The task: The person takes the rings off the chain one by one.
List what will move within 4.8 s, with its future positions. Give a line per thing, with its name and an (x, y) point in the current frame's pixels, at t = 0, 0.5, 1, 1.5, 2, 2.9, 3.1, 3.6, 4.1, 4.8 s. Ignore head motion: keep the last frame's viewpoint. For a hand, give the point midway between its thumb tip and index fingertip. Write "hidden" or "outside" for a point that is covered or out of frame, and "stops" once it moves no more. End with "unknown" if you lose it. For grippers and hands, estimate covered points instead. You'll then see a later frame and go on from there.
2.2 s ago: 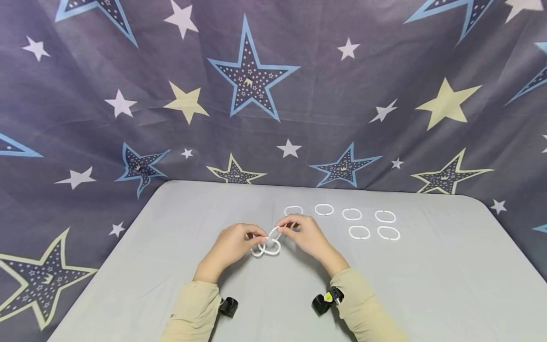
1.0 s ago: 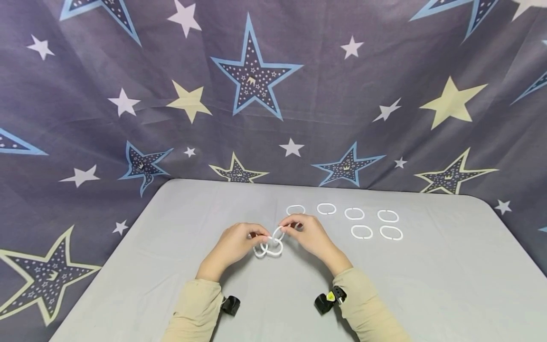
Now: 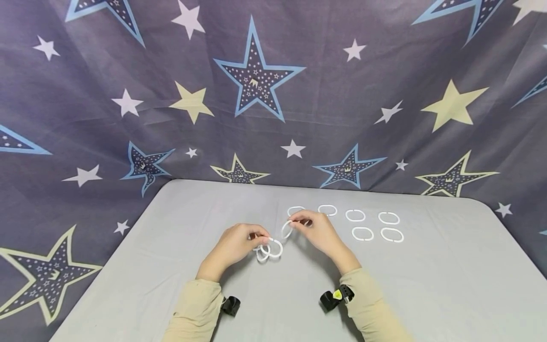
white plastic ring: (287, 230) (300, 224) (310, 220) (325, 219) (332, 226) stops
right hand: (283, 222) (295, 216) (306, 212) (317, 211) (325, 216) (325, 221) (324, 222) (324, 220) (319, 214) (283, 231)

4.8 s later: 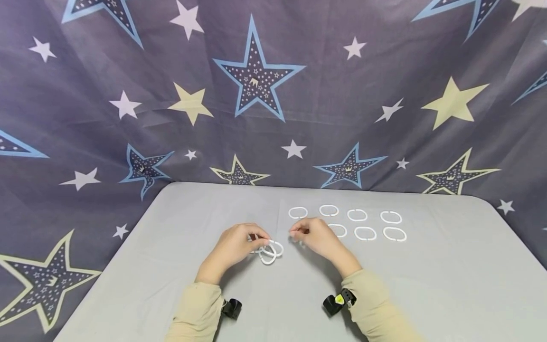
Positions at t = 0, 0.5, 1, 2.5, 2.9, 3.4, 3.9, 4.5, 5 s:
left hand: (265, 241) (264, 242) (264, 244) (263, 247) (262, 247) (259, 249) stops
right hand: (285, 232) (274, 242) (269, 247) stops

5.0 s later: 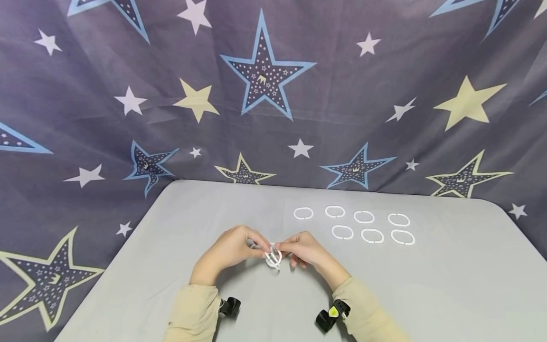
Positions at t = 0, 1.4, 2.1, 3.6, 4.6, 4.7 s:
white plastic ring: hidden (266, 250) (263, 249) (263, 242) (267, 238) (267, 237)
white plastic ring chain: (273, 257) (270, 255) (268, 255) (270, 245) stops
left hand: (264, 254) (258, 252) (256, 247) (252, 240) (255, 237) (255, 237)

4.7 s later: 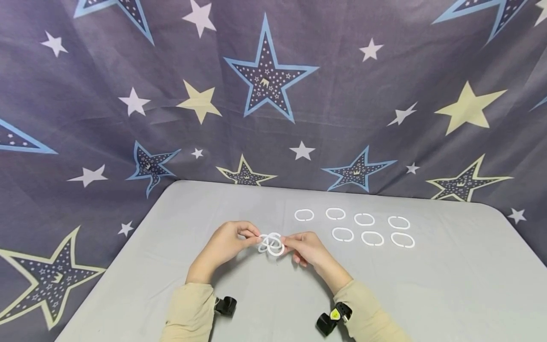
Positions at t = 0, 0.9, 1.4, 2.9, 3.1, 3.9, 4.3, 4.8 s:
white plastic ring: (268, 238) (269, 237) (268, 237) (271, 233) (275, 229) (295, 224) (298, 229) (302, 229)
white plastic ring: (277, 247) (277, 246) (277, 248) (274, 259) stops
left hand: (256, 238) (255, 236) (255, 236) (257, 232) (260, 229) (281, 221) (284, 225) (288, 228)
right hand: (275, 240) (276, 241) (275, 242) (273, 251) (273, 252) stops

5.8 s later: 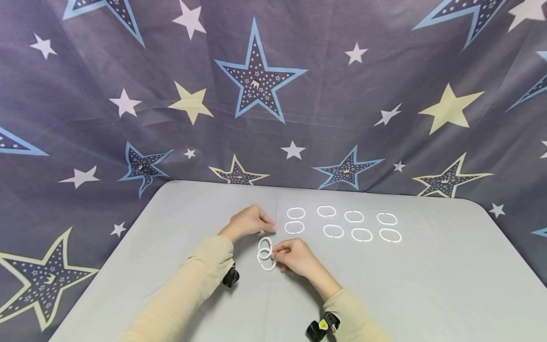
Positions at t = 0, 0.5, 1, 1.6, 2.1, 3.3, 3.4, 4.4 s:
white plastic ring: (267, 259) (267, 259) (267, 259) (266, 260) (266, 257) (265, 249) (266, 248) (272, 241)
white plastic ring chain: (265, 248) (265, 248) (265, 248) (265, 248) (261, 243) (257, 245) stops
left hand: (269, 227) (258, 231) (259, 239) (260, 240) (252, 235) (249, 244) stops
right hand: (267, 253) (267, 254) (267, 254) (267, 254) (266, 252) (267, 246) (269, 245) (274, 239)

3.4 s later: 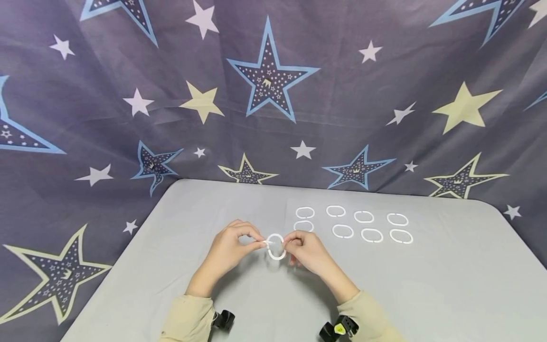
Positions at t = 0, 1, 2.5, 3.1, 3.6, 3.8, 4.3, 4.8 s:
white plastic ring: (276, 247) (282, 240) (284, 229) (283, 222) (281, 214) (280, 213) stops
white plastic ring chain: (268, 242) (265, 242) (259, 238) (258, 240) stops
right hand: (279, 244) (284, 238) (285, 224) (281, 216) (280, 207) (278, 206) (275, 206) (273, 207)

